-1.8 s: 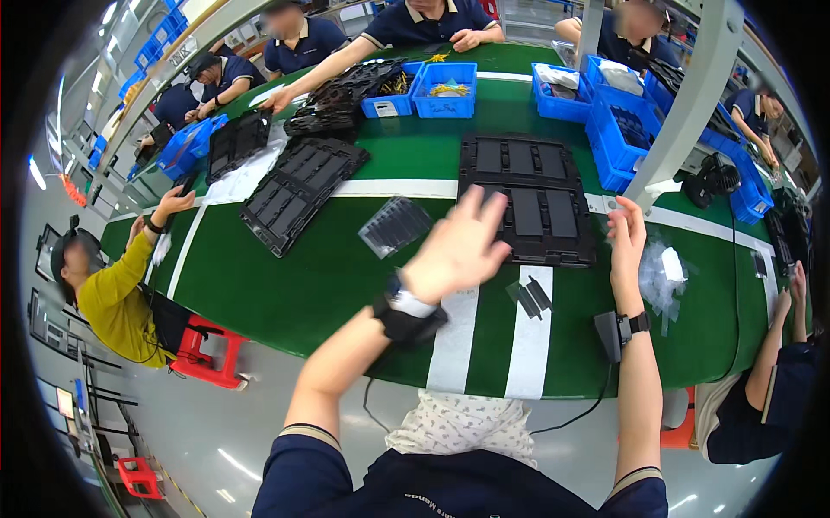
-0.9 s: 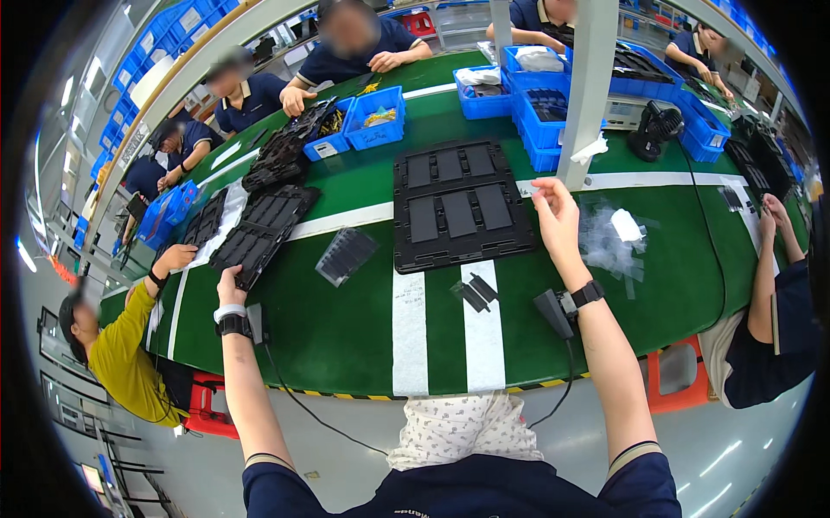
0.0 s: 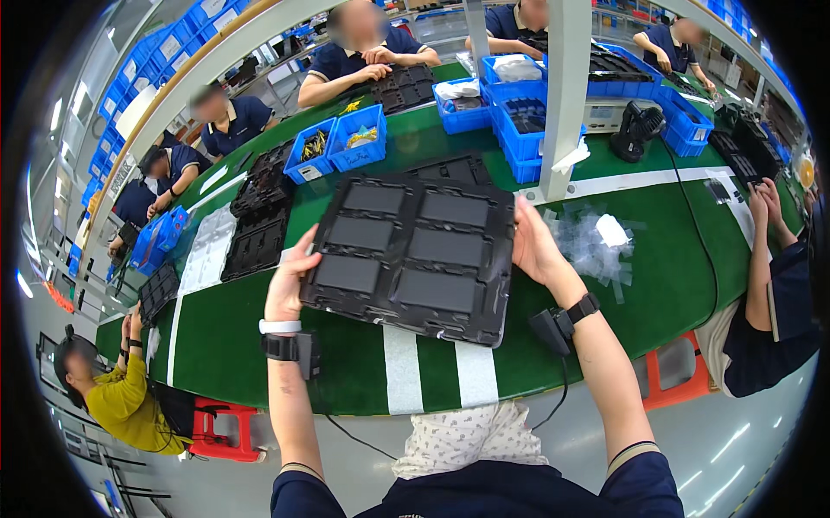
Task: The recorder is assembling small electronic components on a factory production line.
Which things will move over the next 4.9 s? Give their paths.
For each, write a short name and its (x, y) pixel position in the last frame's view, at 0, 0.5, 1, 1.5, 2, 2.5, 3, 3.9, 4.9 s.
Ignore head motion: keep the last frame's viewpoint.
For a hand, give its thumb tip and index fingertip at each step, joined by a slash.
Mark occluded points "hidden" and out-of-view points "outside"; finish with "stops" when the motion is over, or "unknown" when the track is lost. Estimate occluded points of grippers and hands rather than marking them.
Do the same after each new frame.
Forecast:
black plastic battery tray: (410, 256) (450, 227) (442, 212) (442, 213) (442, 222) stops
flat black battery: (454, 210) (496, 193) (480, 210) (484, 220) (478, 224) (475, 221) (440, 284) (441, 296) (442, 302)
flat black battery: (445, 249) (471, 222) (443, 218) (444, 227) stops
left hand: (319, 256)/(325, 224) (327, 241)/(320, 228) (403, 278)/(399, 249) (419, 283)/(415, 273) (453, 331)/(456, 315) (455, 316)/(461, 299) (439, 289)/(438, 272) (429, 286)/(427, 281) (439, 302)/(458, 309)
right hand: (511, 201)/(485, 206) (526, 202)/(519, 201) (502, 231)/(526, 258) (510, 252)/(539, 238) (485, 251)/(500, 236) (474, 237)/(482, 221) (443, 280)/(441, 252) (447, 284)/(451, 280) (461, 279)/(447, 267)

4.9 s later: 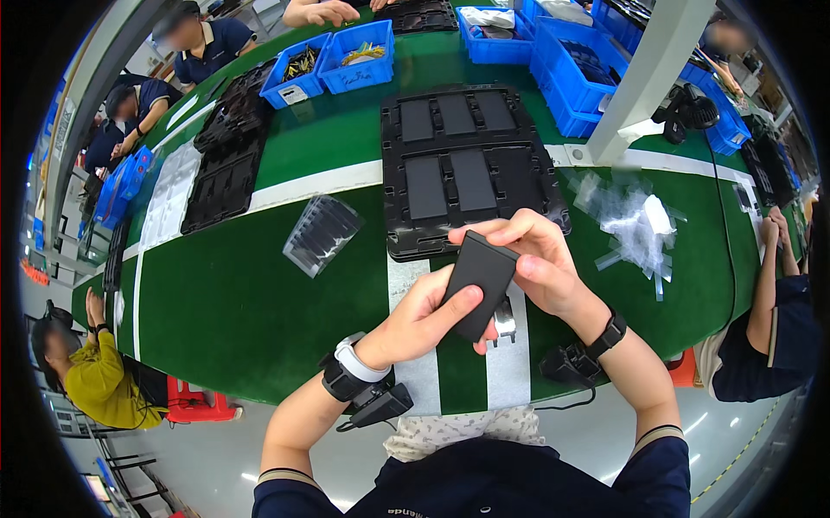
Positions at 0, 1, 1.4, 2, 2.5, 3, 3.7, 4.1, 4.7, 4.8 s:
flat black battery: (477, 285) (552, 345) (545, 344) (542, 348) (541, 348) (547, 346) (480, 263) (489, 282) (486, 267) (482, 269)
clear sticker backing film: (501, 324) (493, 331) (493, 346) (495, 347) (494, 348) (498, 345) (474, 205) (493, 217) (502, 211) (500, 213)
black adhesive strip: hidden (483, 329) (488, 341) (489, 339) (488, 340) (491, 344) (476, 207) (496, 219) stops
left hand: (477, 287)/(494, 293) (486, 340)/(488, 314) (489, 348)/(487, 326) (490, 353)/(489, 330) (488, 354)/(489, 330) (490, 315)/(488, 294) (471, 247)/(467, 229) (481, 259)/(474, 241) (472, 248)/(466, 231) (466, 249)/(464, 233)
right hand: (520, 263)/(493, 238) (550, 368)/(541, 340) (539, 369)/(531, 343) (540, 373)/(529, 349) (540, 372)/(529, 348) (534, 354)/(531, 332) (499, 247)/(496, 228) (515, 240)/(505, 238) (483, 267)/(477, 248) (481, 268)/(475, 248)

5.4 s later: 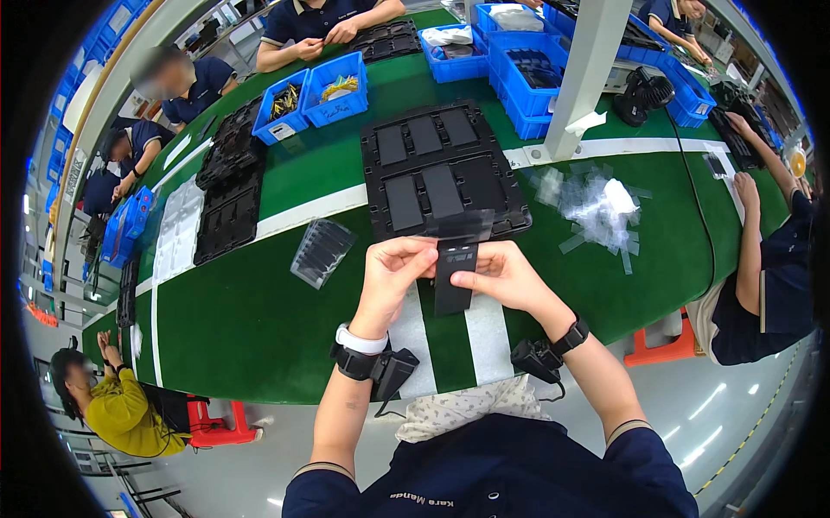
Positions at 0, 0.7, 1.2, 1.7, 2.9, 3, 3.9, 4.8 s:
flat black battery: (454, 278) (443, 261) (449, 266) (424, 254) (448, 259) (448, 260) (455, 279) (463, 208)
clear sticker backing film: (464, 225) (436, 210) (444, 214) (448, 311) stops
black adhesive strip: (463, 228) (436, 208) (444, 222) (442, 313) hidden hidden hidden (439, 316)
left hand: (434, 255)/(437, 247) (433, 252)/(437, 245) (442, 264)/(445, 258) (420, 248)/(426, 245) (450, 268)/(461, 265) (450, 268)/(459, 265) (449, 278)/(452, 296) (443, 281)/(445, 269)
right hand: (454, 277)/(444, 261) (453, 246)/(453, 248) (475, 228)/(481, 237) (469, 297)/(479, 287) (472, 262)/(460, 235) (474, 258)/(461, 235) (473, 273)/(459, 257) (474, 245)/(485, 239)

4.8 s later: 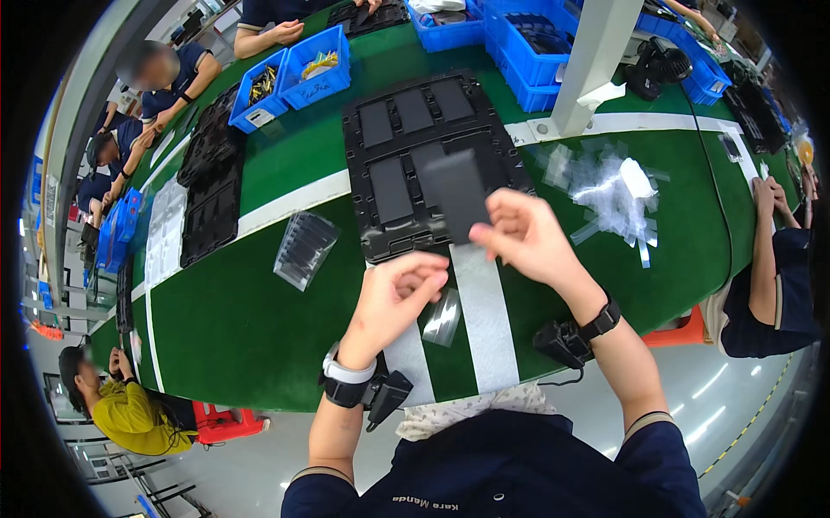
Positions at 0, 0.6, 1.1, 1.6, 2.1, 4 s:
flat black battery: (459, 197) (480, 162) stops
flat black battery: (425, 171) (425, 171) (425, 171) (425, 171) (425, 171) (431, 262)
clear sticker backing film: (442, 317) (448, 317) (451, 263) (461, 271) (563, 175) hidden
black adhesive strip: (436, 317) (449, 300) (462, 276) (466, 279) (473, 311) (473, 311)
left hand: (439, 277)/(442, 263) (450, 307)/(452, 286) (449, 270)/(442, 254) (453, 277)/(457, 269) (469, 299)/(469, 282) (415, 251)/(415, 243)
right hand: (474, 237)/(487, 229) (505, 202)/(508, 183) (469, 267)/(454, 218) (464, 272)/(467, 265) (550, 179)/(561, 177) (447, 248)/(450, 239)

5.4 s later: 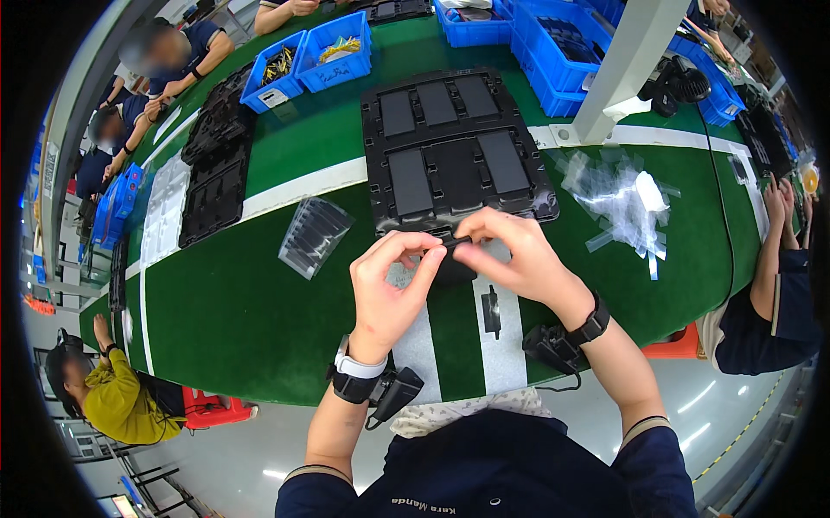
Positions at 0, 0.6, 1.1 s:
flat black battery: (453, 263) (473, 265) (524, 281)
left hand: (439, 253)/(433, 240) (466, 277)/(478, 265) (475, 285)/(478, 270)
right hand: (461, 253)/(462, 234) (509, 235)/(476, 217) (544, 296)/(539, 222)

